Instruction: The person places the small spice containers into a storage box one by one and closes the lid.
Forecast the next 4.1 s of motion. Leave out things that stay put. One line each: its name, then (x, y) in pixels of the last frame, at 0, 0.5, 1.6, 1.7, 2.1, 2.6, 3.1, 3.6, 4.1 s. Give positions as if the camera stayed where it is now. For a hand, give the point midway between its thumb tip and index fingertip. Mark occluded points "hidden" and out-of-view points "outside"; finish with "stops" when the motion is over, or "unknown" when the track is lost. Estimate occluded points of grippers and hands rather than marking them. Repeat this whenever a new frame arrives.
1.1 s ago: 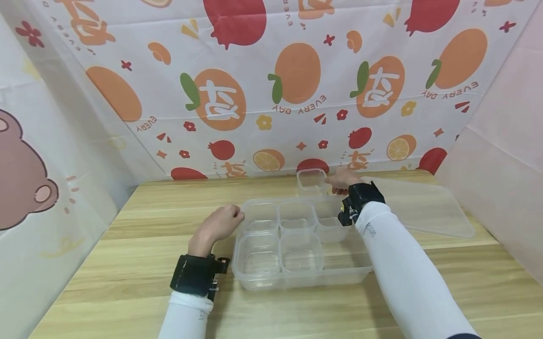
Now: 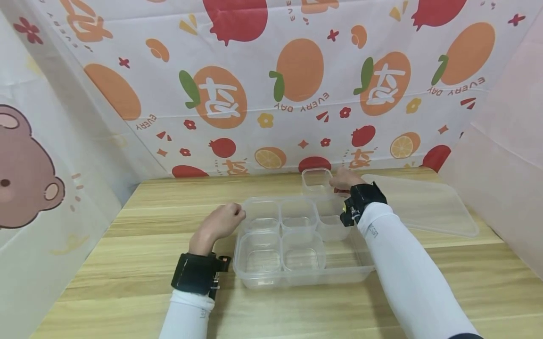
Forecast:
small clear spice container: (318, 183) (316, 180) (312, 169) (312, 168) (312, 165) (312, 164) (313, 169) (315, 174) (316, 178)
right hand: (320, 187) (318, 181) (315, 169) (315, 168) (319, 163) (320, 162) (323, 165) (327, 170) (327, 175)

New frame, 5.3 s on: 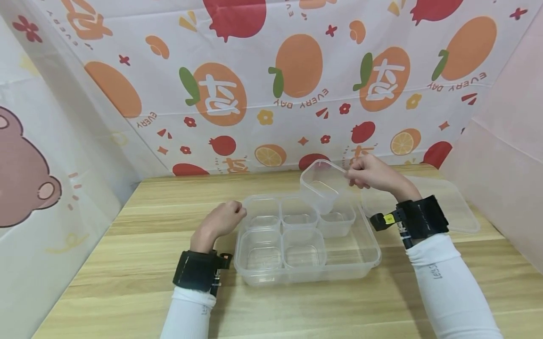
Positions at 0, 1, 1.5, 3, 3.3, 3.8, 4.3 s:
small clear spice container: (323, 186) (332, 199) (335, 206) (346, 219) (348, 222) (353, 228) (356, 231)
right hand: (337, 180) (342, 191) (345, 197) (356, 207) (357, 210) (360, 214) (361, 217)

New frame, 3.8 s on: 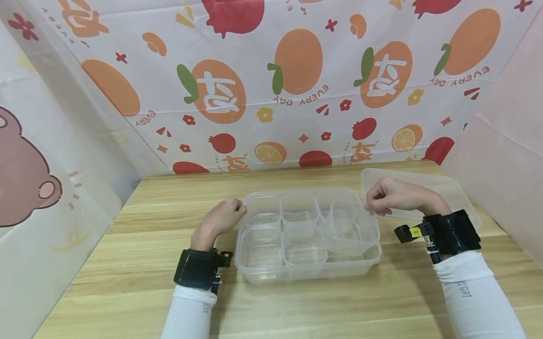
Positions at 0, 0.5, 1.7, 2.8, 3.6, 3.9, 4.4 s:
small clear spice container: (354, 226) (356, 230) (348, 240) (347, 244) stops
right hand: (361, 212) (362, 216) (347, 223) (347, 227) (348, 229) (346, 228) (345, 222)

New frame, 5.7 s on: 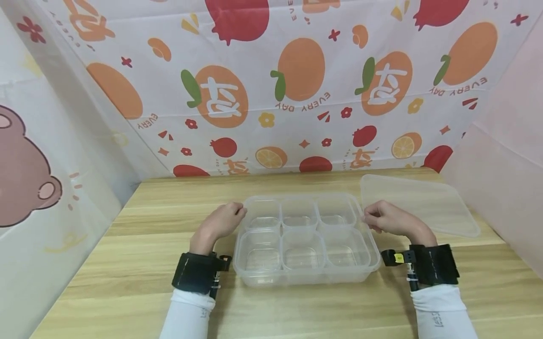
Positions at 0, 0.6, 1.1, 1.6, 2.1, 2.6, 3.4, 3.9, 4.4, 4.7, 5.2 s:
translucent plastic lid: (419, 203) (419, 203) (419, 203) (419, 203) (419, 203) (419, 203) (418, 207) (416, 205) (420, 197) (429, 194) (429, 191)
right hand: (354, 225) (354, 225) (355, 222) (364, 214) (366, 219) (363, 222) (358, 225) (358, 214) (366, 190) (378, 176) (390, 174)

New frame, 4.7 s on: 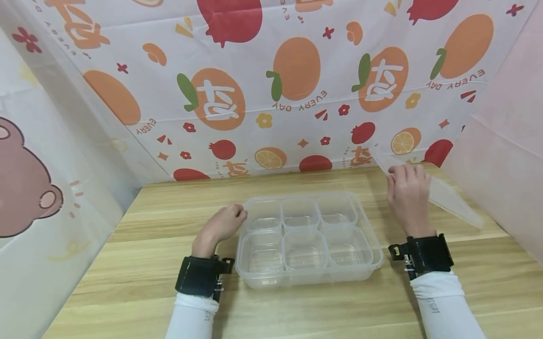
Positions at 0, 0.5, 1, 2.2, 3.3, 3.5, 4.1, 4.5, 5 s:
translucent plastic lid: (428, 188) (429, 186) (429, 187) (391, 160) (354, 182) (342, 187) (324, 203) (320, 209) (321, 214)
left hand: (229, 218) (229, 218) (229, 218) (229, 219) (231, 217) (230, 208) (223, 200) (227, 200) (234, 209)
right hand: (377, 173) (389, 170) (383, 172) (424, 165) (401, 175) (389, 179) (371, 190) (365, 191) (362, 190)

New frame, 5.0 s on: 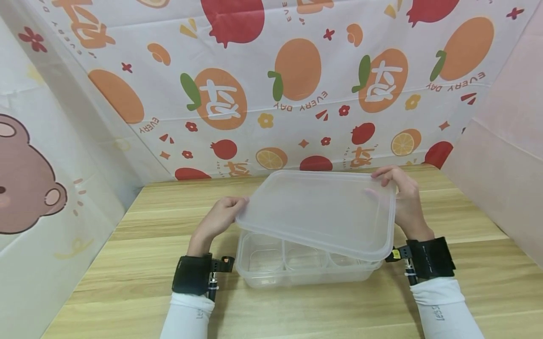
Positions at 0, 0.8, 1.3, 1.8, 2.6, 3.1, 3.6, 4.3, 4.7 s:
translucent plastic lid: (320, 213) (313, 211) (315, 207) (314, 209) (307, 223) (307, 230) (308, 231) (308, 231) (307, 223)
clear plastic storage box: (308, 247) (308, 247) (308, 247) (308, 247) (308, 247) (308, 247) (308, 247) (309, 244) (308, 236)
left hand: (234, 207) (231, 207) (234, 204) (230, 204) (224, 218) (225, 227) (226, 231) (227, 230) (228, 225)
right hand: (361, 190) (366, 178) (366, 178) (365, 180) (353, 200) (350, 202) (349, 204) (347, 212) (348, 212)

